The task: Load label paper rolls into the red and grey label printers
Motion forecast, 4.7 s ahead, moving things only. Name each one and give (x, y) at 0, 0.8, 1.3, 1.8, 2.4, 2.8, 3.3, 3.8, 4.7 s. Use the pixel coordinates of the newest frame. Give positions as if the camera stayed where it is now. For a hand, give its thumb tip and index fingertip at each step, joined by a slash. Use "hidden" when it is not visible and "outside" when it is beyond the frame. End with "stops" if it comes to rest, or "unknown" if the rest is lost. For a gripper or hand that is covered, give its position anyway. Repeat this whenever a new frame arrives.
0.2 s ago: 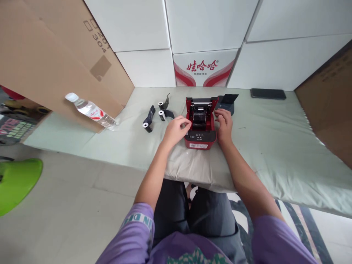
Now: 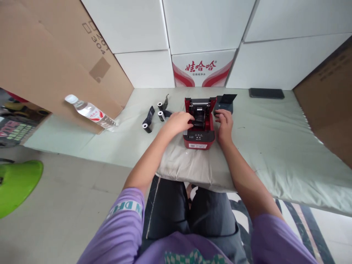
black patterned label roll: (199, 120) (197, 123) (163, 129) (153, 134) (164, 137) (159, 136) (151, 97) (156, 103) (156, 103)
left hand: (191, 125)/(195, 125) (194, 119)/(197, 119) (169, 130)/(164, 125) (154, 126)/(154, 127) (169, 137)/(164, 137) (163, 136)/(160, 135) (153, 99)/(151, 97) (154, 99)/(151, 96) (146, 123)/(138, 122)

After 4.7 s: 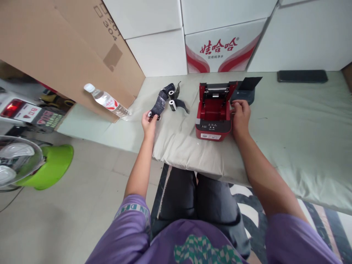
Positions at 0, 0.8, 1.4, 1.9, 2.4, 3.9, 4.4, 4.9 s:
black patterned label roll: (154, 114) (148, 115) (160, 116) (201, 108) (204, 109) (211, 118) (212, 117) (213, 115)
left hand: (157, 112)/(150, 112) (150, 113)/(145, 113) (152, 101)/(159, 106) (199, 102)/(201, 103) (207, 113)/(211, 103) (214, 117)/(215, 116) (211, 117)/(210, 117) (193, 99)/(196, 98)
right hand: (236, 99)/(232, 104) (237, 100)/(235, 104) (235, 101)/(233, 104) (236, 100)/(233, 103) (234, 100)/(233, 104) (235, 99)/(229, 101) (235, 99)/(230, 91) (239, 99)/(229, 100)

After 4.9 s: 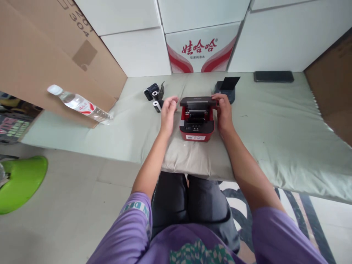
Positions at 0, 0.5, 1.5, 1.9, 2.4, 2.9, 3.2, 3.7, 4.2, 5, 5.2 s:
red and black label printer: (197, 120) (197, 119) (197, 120) (197, 119) (197, 119) (197, 119) (198, 119) (198, 119) (195, 76) (194, 83) (191, 83)
left hand: (176, 100)/(179, 99) (186, 114)/(184, 98) (185, 118)/(185, 101) (184, 120)/(182, 100) (183, 121)/(183, 99) (184, 120)/(183, 100) (183, 120)/(182, 100) (188, 122)/(185, 106) (185, 79)/(182, 61) (183, 72)/(180, 70) (167, 58)/(174, 55)
right hand: (220, 98)/(211, 100) (205, 109)/(205, 97) (220, 100)/(216, 98) (210, 102)/(210, 105) (211, 102)/(210, 105) (209, 105)/(208, 103) (213, 103)/(210, 101) (207, 135)/(204, 110) (190, 97)/(203, 67) (205, 82)/(210, 82) (221, 91)/(240, 81)

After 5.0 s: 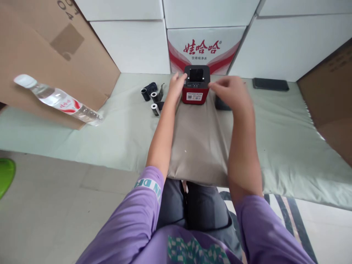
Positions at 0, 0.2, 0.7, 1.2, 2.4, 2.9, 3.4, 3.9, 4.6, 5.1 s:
small grey label printer: (221, 103) (227, 97) (218, 107) (201, 126) (196, 130) (197, 130) (198, 129) stops
left hand: (185, 73)/(181, 69) (172, 55)/(179, 53) (203, 124)/(201, 128) (189, 121)/(188, 125) (184, 125)/(185, 128) (184, 125)/(184, 128) (183, 126)/(185, 126) (184, 126)/(187, 127) (187, 123)/(187, 126) (192, 120)/(194, 113)
right hand: (210, 85)/(214, 86) (224, 96)/(242, 87) (208, 112)/(231, 97) (193, 135)/(211, 112) (193, 145)/(205, 108) (193, 146)/(206, 109) (193, 146)/(207, 108) (197, 147)/(212, 105) (201, 140)/(213, 103) (205, 131)/(214, 103)

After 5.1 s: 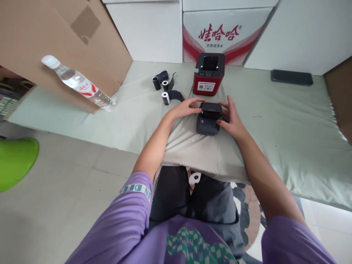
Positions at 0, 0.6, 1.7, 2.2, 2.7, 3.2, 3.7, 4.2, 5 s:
plain black label roll: hidden (208, 110) (208, 110) (208, 110) (211, 111) (214, 112) (207, 92) (213, 98) (213, 97)
left hand: (202, 111)/(205, 105) (195, 95)/(193, 104) (197, 96)/(195, 105) (203, 96)/(198, 105) (207, 115)/(208, 109) (207, 114)/(209, 110) (206, 97)/(205, 89) (209, 103)/(207, 94) (209, 104)/(214, 93)
right hand: (215, 122)/(226, 95) (211, 122)/(211, 111) (207, 116)/(206, 113) (218, 113)/(214, 112) (225, 105)/(225, 108) (233, 102)/(233, 103) (234, 99)/(231, 102) (212, 103)/(213, 99) (206, 103)/(209, 98)

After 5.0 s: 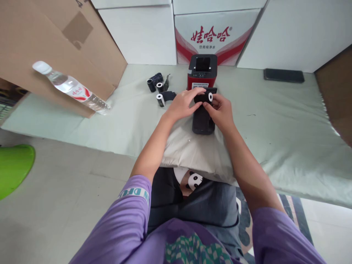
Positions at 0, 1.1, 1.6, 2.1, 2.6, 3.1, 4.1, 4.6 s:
plain black label roll: (204, 98) (142, 78) (149, 90) stops
dark olive label roll: (162, 87) (162, 87) (162, 87) (162, 87) (171, 63) (198, 94) (204, 105) (202, 104)
left hand: (203, 104)/(207, 93) (151, 75)/(146, 71) (148, 94)/(151, 89) unknown
right hand: (200, 103)/(203, 98) (223, 95)/(223, 96) (225, 95)/(227, 96) (225, 96)/(227, 96) (224, 94)/(227, 96) (225, 94)/(226, 96) (204, 115)/(211, 110) (205, 114)/(210, 110)

